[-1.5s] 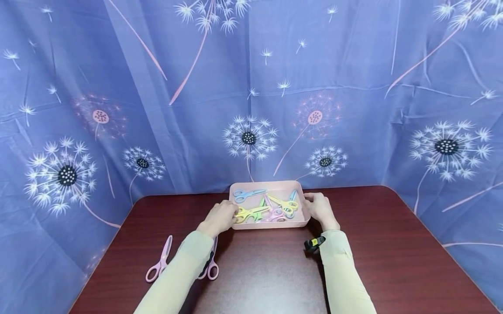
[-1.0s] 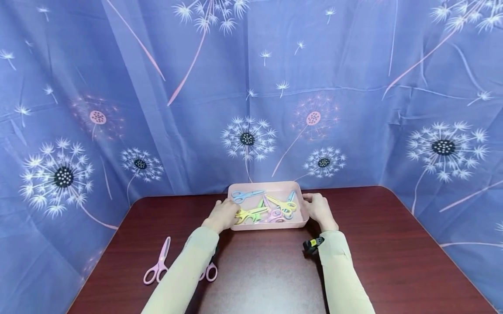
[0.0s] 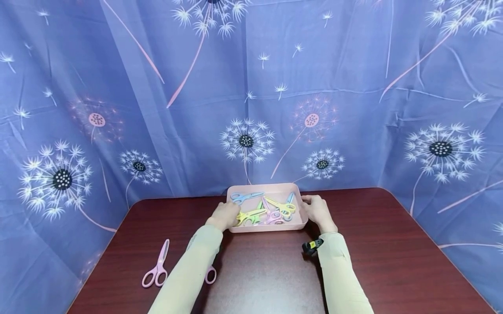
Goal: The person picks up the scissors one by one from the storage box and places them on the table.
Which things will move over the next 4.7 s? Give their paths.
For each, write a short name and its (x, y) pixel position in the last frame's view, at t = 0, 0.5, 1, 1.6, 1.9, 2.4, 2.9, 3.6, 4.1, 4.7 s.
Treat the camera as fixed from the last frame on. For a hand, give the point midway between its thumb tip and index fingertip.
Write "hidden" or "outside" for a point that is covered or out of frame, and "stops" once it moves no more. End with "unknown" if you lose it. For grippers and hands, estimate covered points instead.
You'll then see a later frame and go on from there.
yellow scissors: (248, 215) (248, 214) (247, 211) (238, 216) (235, 223) (229, 240) (231, 251) (231, 258) stops
left hand: (238, 220) (240, 220) (241, 218) (236, 225) (232, 235) (228, 253) (229, 264) (231, 267) (232, 267) (234, 271)

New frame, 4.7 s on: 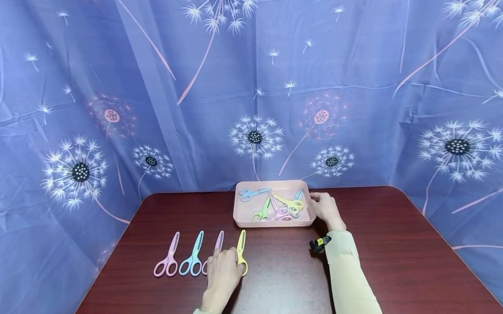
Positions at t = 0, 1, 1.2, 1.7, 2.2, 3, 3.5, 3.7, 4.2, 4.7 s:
left hand: (242, 265) (246, 247) (250, 241) (249, 223) (246, 210) (250, 201) stops

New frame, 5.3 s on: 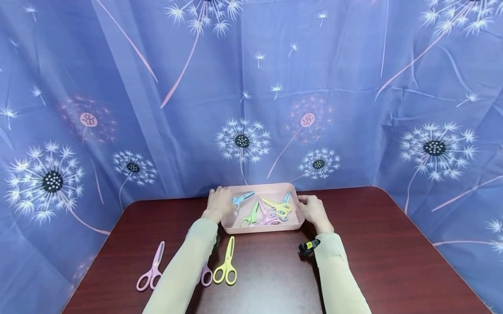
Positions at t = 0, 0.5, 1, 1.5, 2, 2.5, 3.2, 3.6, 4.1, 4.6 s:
light blue scissors: (239, 200) (238, 200) (237, 205) (239, 214) (238, 232) (243, 254) (249, 260) stops
left hand: (235, 205) (234, 206) (233, 213) (236, 225) (235, 246) (240, 272) (250, 273) (253, 272) stops

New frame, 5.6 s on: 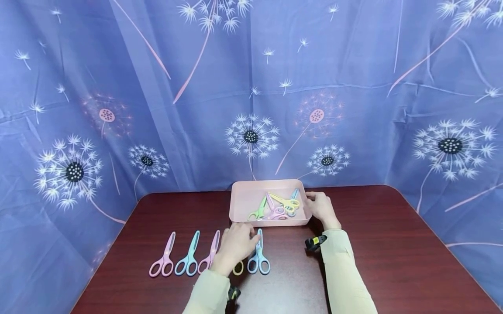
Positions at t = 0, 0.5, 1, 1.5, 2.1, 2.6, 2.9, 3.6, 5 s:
light green scissors: (260, 210) (260, 210) (261, 209) (259, 209) (257, 208) (255, 207) (254, 200) (263, 204) (277, 248)
left hand: (259, 239) (256, 220) (258, 217) (254, 215) (255, 214) (252, 214) (251, 208) (261, 216) (276, 260)

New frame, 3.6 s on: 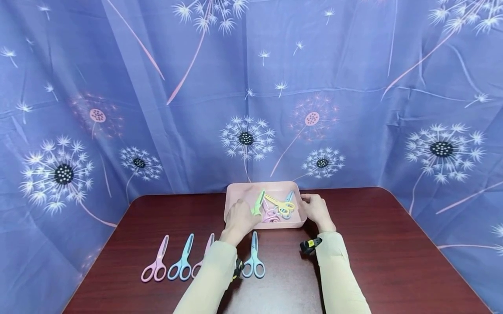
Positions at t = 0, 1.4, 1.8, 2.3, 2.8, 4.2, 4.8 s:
light green scissors: (258, 206) (273, 251) (275, 255) stops
left hand: (256, 218) (271, 263) (275, 264) (278, 265) (279, 267) (268, 246) (240, 222)

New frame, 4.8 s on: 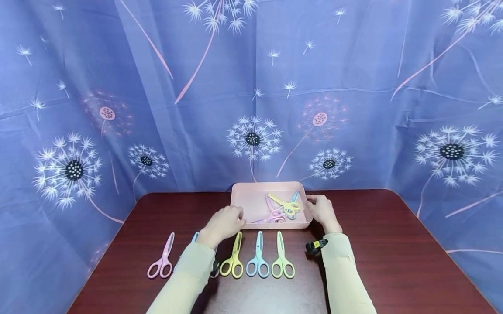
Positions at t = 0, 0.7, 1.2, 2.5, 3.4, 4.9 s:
left hand: (246, 222) (234, 202) stops
right hand: (310, 199) (309, 199) (309, 199) (305, 192) (295, 210) (295, 207)

